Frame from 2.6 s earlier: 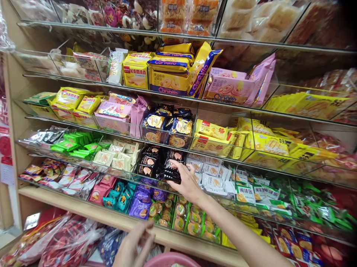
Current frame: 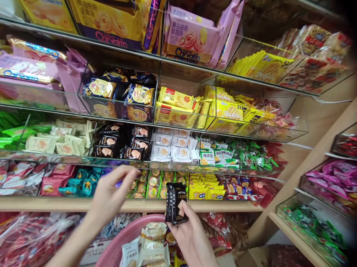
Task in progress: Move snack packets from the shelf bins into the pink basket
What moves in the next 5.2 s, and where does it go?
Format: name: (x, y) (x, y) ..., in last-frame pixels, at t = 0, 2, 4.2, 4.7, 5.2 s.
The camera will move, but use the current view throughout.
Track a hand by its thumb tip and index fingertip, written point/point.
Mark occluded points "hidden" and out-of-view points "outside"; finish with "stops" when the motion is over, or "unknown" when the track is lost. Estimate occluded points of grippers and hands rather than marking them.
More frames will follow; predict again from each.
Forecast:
bunch of black snack packets: (176, 203) outside outside outside outside
left hand: (138, 174)/(139, 175) outside unknown
right hand: (184, 204)/(184, 206) outside/(191, 257) outside outside outside

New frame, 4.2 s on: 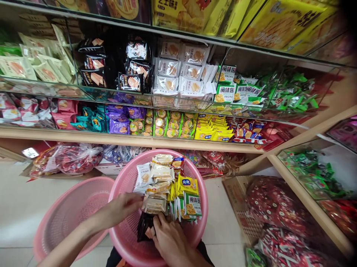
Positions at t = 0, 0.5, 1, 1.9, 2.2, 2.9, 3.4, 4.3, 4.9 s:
cream snack packet: (155, 204) (156, 204) (159, 208) (158, 210) (156, 205) (153, 206) (142, 211) (163, 162) (162, 162)
right hand: (155, 231)/(153, 222) (151, 233)/(154, 220) (152, 238)/(154, 222) (154, 239)/(154, 220) (154, 242)/(153, 219) (155, 239)/(153, 217) (153, 230)/(152, 221) (153, 235)/(153, 213) (154, 237)/(154, 213)

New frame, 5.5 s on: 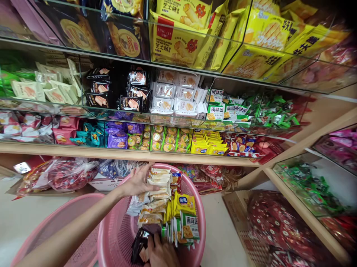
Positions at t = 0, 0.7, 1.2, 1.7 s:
left hand: (159, 188)/(155, 164) (136, 233)/(131, 241) (138, 234)/(138, 234) (137, 232)/(137, 239)
right hand: outside/(149, 236) (148, 263)/(149, 235) (153, 247)/(150, 233) (150, 240)/(148, 228)

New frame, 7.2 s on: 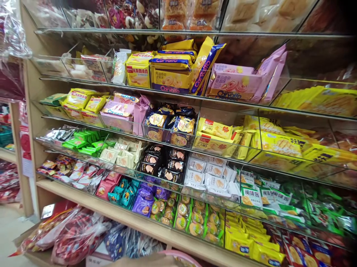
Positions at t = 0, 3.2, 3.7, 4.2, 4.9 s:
bunch of black snack packets: (147, 169) (150, 165) (168, 230) outside outside

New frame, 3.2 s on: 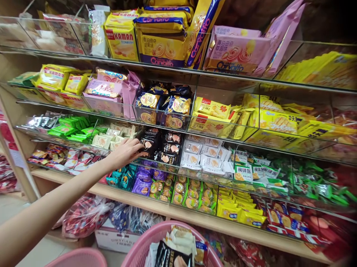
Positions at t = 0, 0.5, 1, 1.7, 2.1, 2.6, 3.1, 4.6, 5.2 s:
bunch of black snack packets: (145, 151) (165, 207) outside outside outside outside outside outside outside
left hand: (144, 155)/(144, 149) (168, 203)/(170, 193) (182, 261)/(188, 253) outside outside outside outside outside outside/(165, 254)

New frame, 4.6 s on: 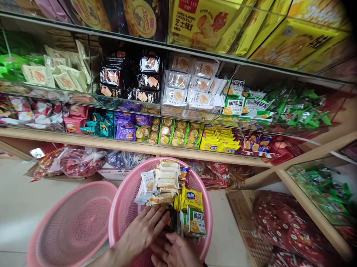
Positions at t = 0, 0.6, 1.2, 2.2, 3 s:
left hand: (160, 225)/(171, 215) (145, 194)/(151, 179) (143, 193)/(151, 179) (163, 200)/(166, 194) (159, 200)/(160, 196)

